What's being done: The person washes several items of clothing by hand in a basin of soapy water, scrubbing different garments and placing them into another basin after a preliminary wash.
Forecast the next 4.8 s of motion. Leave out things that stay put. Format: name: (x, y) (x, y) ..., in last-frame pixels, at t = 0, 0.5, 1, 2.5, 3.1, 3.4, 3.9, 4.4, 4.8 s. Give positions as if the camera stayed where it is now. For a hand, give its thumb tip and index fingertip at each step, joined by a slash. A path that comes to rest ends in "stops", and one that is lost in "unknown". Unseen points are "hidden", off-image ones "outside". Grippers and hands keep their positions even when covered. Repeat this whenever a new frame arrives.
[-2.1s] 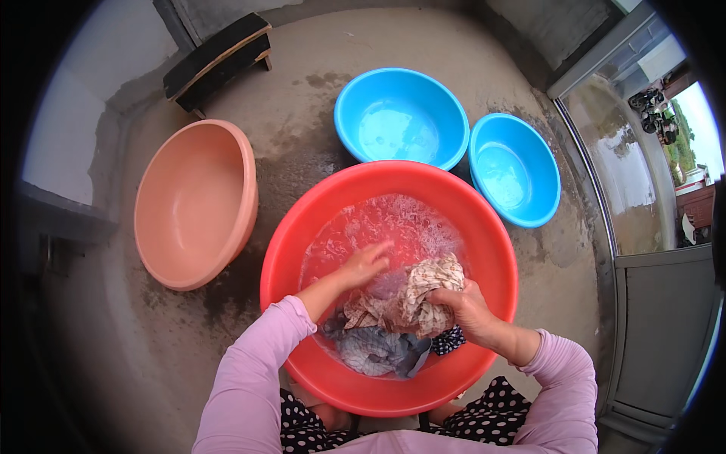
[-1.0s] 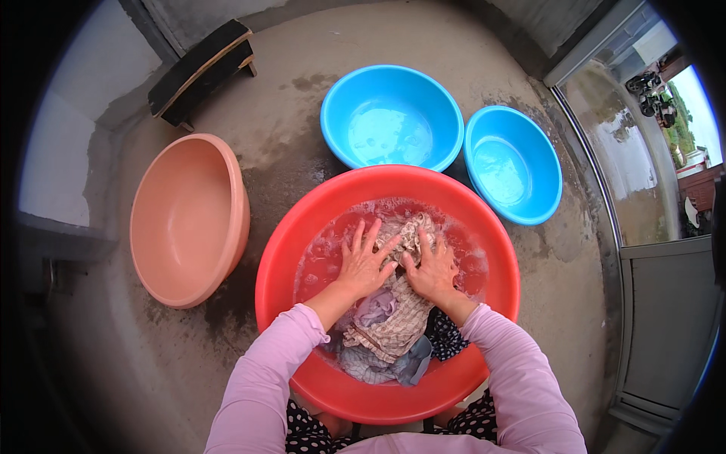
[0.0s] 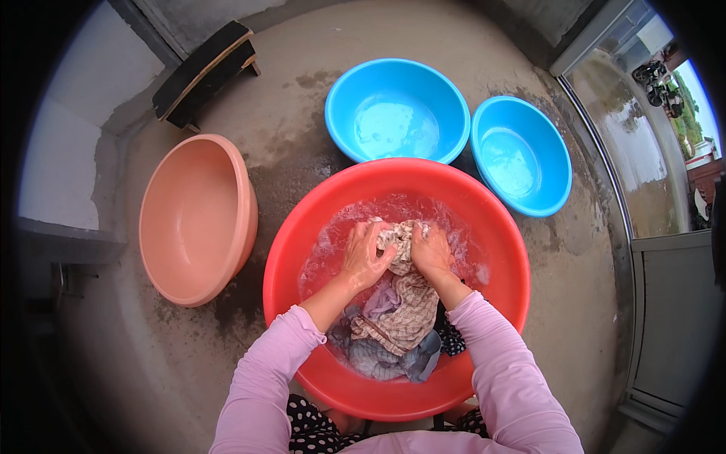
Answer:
beige checked garment: (402, 293) (396, 283) (396, 293) (384, 295) (400, 293) (380, 293) (398, 298) stops
left hand: (392, 250)/(390, 228) (378, 210)/(395, 214) (378, 254)/(372, 231) (378, 230)/(387, 231) (388, 212)/(379, 211) (371, 233)/(384, 231) (378, 252)/(373, 225) (374, 236)/(383, 237) (371, 261)/(371, 236)
right hand: (409, 231)/(428, 223) (366, 257)/(384, 244) (399, 238)/(424, 232) (363, 249)/(374, 249) (398, 226)/(418, 220) (356, 248)/(362, 256) (395, 240)/(415, 240) (388, 232)/(390, 244) (391, 253)/(411, 243)

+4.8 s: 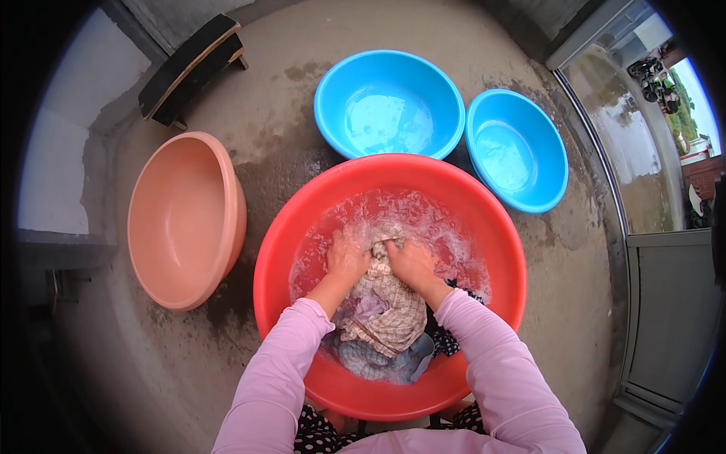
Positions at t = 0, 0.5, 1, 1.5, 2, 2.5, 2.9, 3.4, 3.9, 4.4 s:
beige checked garment: (390, 295) (381, 298) (393, 294) (392, 295) (377, 295) (390, 292) (381, 295) (392, 291) (380, 281) (373, 288)
left hand: (367, 256)/(366, 231) (369, 233)/(378, 233) (386, 231)/(374, 215) (386, 249)/(383, 237) (370, 212)/(380, 213) (382, 250)/(373, 231) (374, 208)/(378, 210) (382, 251)/(378, 228) (365, 214)/(382, 220) (327, 270)/(322, 253)
right hand: (388, 249)/(407, 238) (374, 233)/(381, 238) (395, 229)/(418, 229) (400, 228)/(406, 242) (367, 235)/(384, 231) (402, 233)/(417, 233) (371, 234)/(389, 229) (404, 231)/(419, 231) (351, 253)/(362, 249) (408, 251)/(421, 236)

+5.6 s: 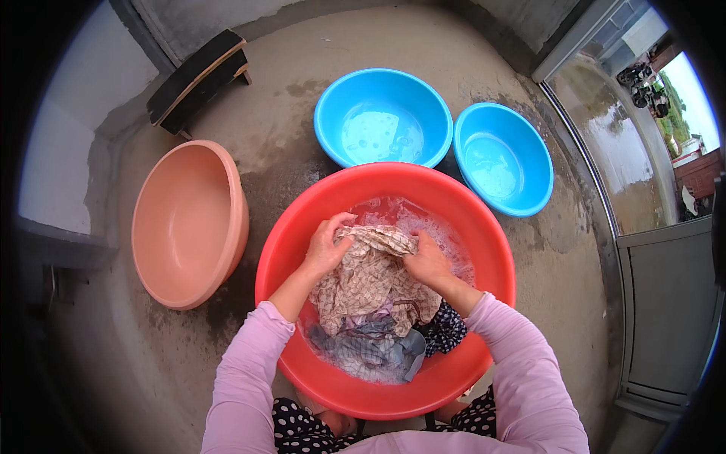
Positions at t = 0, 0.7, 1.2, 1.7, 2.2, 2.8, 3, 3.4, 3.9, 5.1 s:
beige checked garment: (372, 278) (366, 275) (362, 285) (373, 279) (370, 275) (372, 266) (371, 277) (363, 278) (374, 276) (369, 258)
left hand: (353, 242)/(351, 220) (366, 233)/(374, 233) (367, 260)/(368, 236) (377, 242)/(379, 237) (376, 238)/(367, 223) (368, 262)/(369, 238) (373, 249)/(367, 228) (366, 238)/(372, 233) (370, 246)/(364, 226) (354, 220)/(371, 222)
right hand: (405, 257)/(414, 234) (349, 253)/(361, 256) (384, 255)/(403, 242) (381, 234)/(386, 244) (381, 242)/(397, 240) (392, 247)/(409, 242) (392, 250)/(401, 249) (356, 246)/(362, 253) (385, 258)/(398, 248) (340, 258)/(347, 260)

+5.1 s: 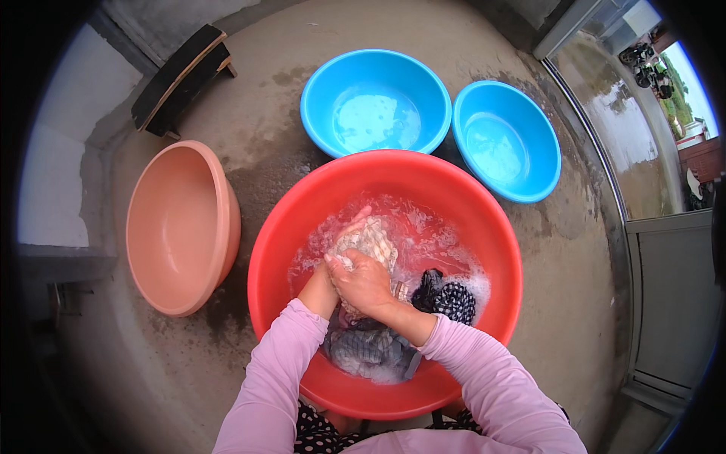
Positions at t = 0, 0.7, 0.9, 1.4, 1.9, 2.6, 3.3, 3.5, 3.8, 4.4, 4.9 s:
beige checked garment: (368, 252) (369, 259) (375, 247) (379, 251) (382, 229) (338, 270) (373, 265) (376, 270) (387, 262) (409, 298) (277, 221)
left hand: (350, 212)/(369, 212) (373, 215)/(367, 205) (354, 216)/(363, 208) (372, 268)/(371, 231) (364, 239)/(366, 206) (304, 240)/(344, 237) (396, 255)/(375, 235) (392, 236)/(372, 209) (322, 214)/(374, 201) (429, 247)/(422, 245) (204, 177)/(220, 179)
right hand: (335, 256)/(344, 256) (368, 232)/(385, 228) (345, 243)/(355, 249) (383, 262)/(406, 240) (420, 219)/(416, 211) (369, 263)/(337, 265) (342, 299)/(351, 271) (370, 266)/(357, 260) (450, 237)/(391, 228) (441, 259)/(402, 249) (420, 226)/(379, 237)

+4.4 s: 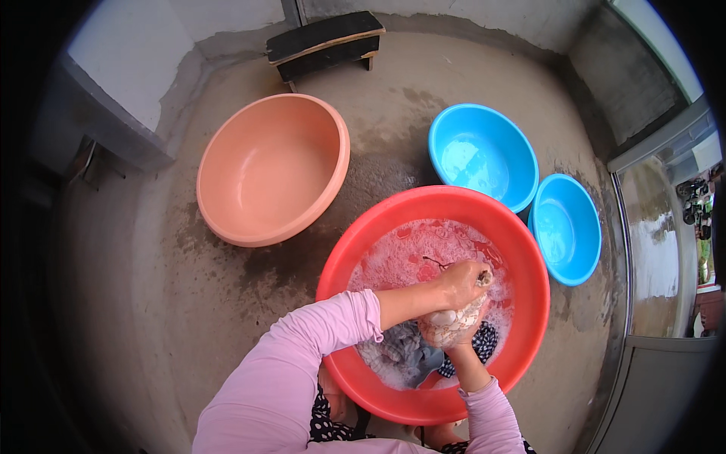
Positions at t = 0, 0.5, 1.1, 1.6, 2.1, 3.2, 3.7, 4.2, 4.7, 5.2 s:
beige checked garment: (454, 318) (416, 205) (296, 177) (287, 186) stops
light pink garment: (419, 307) (419, 307) (422, 303) (458, 309) (438, 268) (430, 268) (430, 265) (427, 265) (426, 273) (429, 268)
left hand: (492, 281)/(485, 278) (399, 139)/(405, 148) (315, 200)/(309, 183) (452, 331)/(472, 301) (418, 256)/(429, 229) (418, 276)/(430, 245) (429, 244)/(440, 251) (415, 270)/(428, 247) (427, 249)/(435, 252) (421, 267)/(424, 246)
right hand: (489, 297)/(462, 277) (493, 262)/(455, 258) (443, 316)/(447, 305) (473, 322)/(469, 285) (457, 279)/(465, 270) (441, 281)/(461, 283) (412, 267)/(416, 270) (426, 289)/(449, 272) (427, 260)/(421, 272) (435, 272)/(459, 265)

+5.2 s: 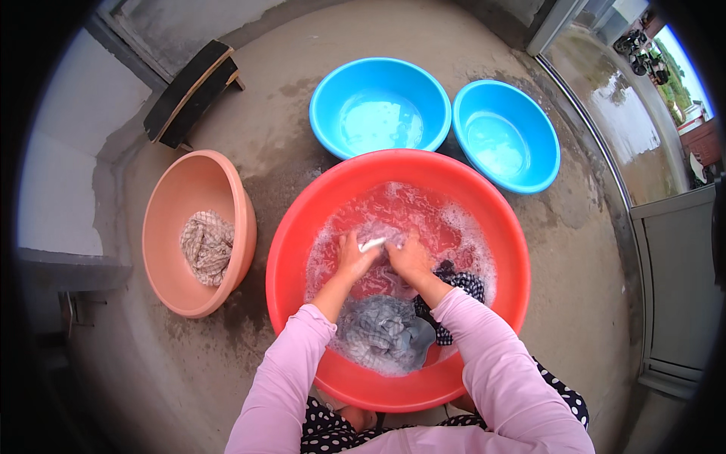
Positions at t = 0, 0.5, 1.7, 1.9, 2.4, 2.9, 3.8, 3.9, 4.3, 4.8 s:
light pink garment: (378, 246) (380, 266) (392, 265) (400, 285) (378, 255) (366, 249) (369, 250) stops
left hand: (369, 251)/(363, 228) (375, 245)/(379, 243) (367, 255)/(371, 247) (380, 288)/(383, 279) (354, 245)/(353, 222) (354, 219)/(365, 217) (353, 222)/(365, 220) (353, 229)/(363, 223) (365, 256)/(362, 228) (363, 228)/(375, 223)
right hand: (382, 250)/(406, 229) (385, 233)/(394, 244) (407, 226)/(395, 246) (398, 247)/(388, 253) (393, 249)/(405, 222) (347, 263)/(361, 258) (342, 267)/(357, 257) (337, 270)/(347, 269) (382, 250)/(395, 237) (341, 268)/(348, 271)

